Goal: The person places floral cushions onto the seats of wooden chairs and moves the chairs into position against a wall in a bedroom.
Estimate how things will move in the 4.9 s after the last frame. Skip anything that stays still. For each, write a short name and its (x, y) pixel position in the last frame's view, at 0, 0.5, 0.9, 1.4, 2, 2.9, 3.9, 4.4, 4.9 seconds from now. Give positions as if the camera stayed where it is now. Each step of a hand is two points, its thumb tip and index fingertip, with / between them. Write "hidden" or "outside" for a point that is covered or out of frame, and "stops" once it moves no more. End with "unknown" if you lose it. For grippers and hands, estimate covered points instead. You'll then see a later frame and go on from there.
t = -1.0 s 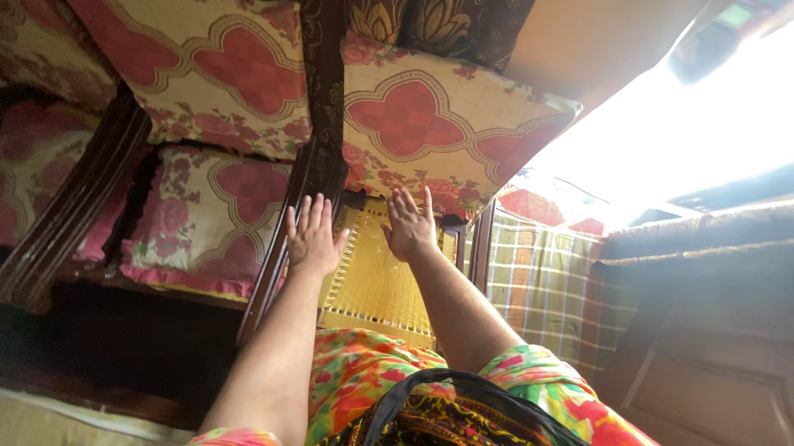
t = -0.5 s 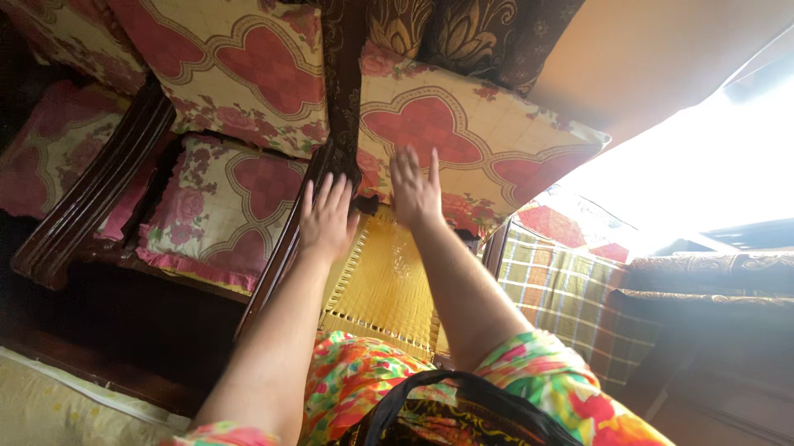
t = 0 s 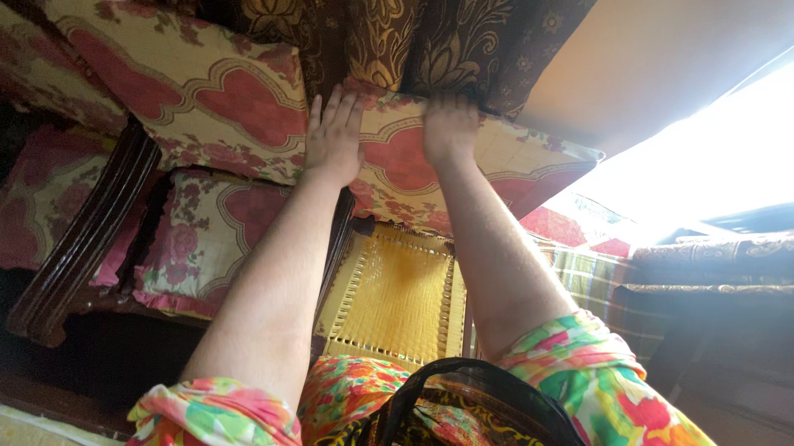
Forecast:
cream and red floral back cushion: (447, 167) (447, 165) (443, 172) (424, 176) (421, 166) (433, 160) (426, 154) stops
left hand: (360, 143)/(358, 95) (384, 109)/(379, 90) (382, 115)/(374, 95) (363, 123)/(356, 105) (355, 119)/(345, 95) (282, 250)/(270, 206) (311, 307)/(292, 270) (312, 329)/(302, 289) (347, 331)/(343, 289)
right hand: (427, 119)/(433, 99) (438, 126)/(439, 111) (432, 126)/(434, 114) (415, 134)/(417, 118) (405, 121)/(407, 106) (405, 153)/(408, 107) (381, 291)/(379, 251) (384, 309)/(388, 272) (400, 336)/(405, 298)

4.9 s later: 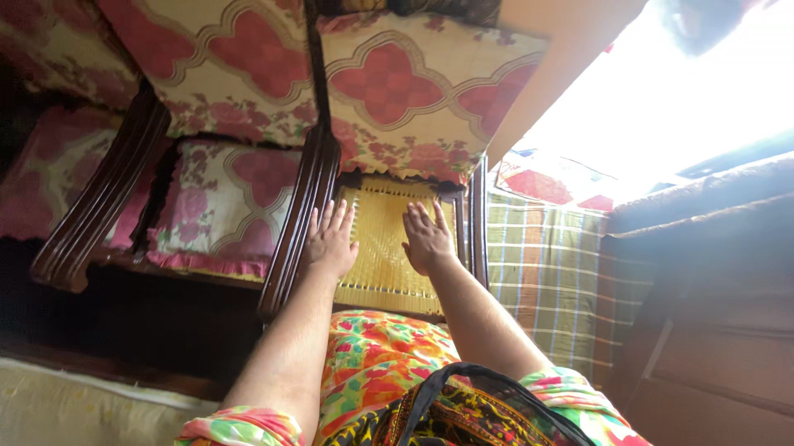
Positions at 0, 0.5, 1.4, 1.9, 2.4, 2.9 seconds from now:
left hand: (356, 245)/(350, 206) (378, 245)/(370, 207) (426, 357)/(394, 339) outside outside outside
right hand: (405, 243)/(407, 210) (421, 241)/(422, 208) (455, 304)/(435, 277) (432, 372)/(405, 349) outside outside

